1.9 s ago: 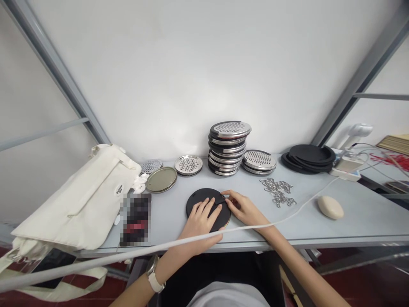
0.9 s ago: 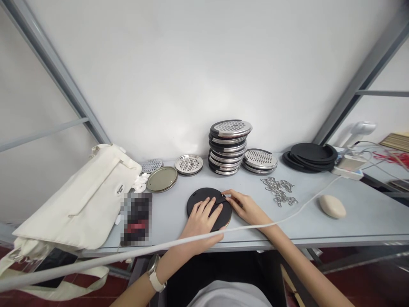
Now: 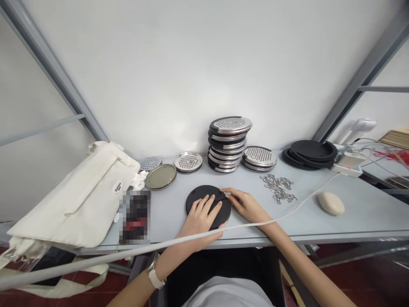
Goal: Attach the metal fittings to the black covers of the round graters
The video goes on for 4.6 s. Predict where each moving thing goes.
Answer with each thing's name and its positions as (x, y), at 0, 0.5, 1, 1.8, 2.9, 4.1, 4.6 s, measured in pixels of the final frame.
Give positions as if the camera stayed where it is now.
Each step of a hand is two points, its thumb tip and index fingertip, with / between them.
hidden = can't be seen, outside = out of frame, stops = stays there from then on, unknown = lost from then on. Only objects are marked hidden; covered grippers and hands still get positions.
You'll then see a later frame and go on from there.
right hand: (228, 195)/(220, 191) (228, 196)/(220, 192) (228, 196)/(222, 194) (228, 195)/(230, 198) (228, 195)/(224, 197) (229, 199)/(228, 198) (230, 200)/(229, 198)

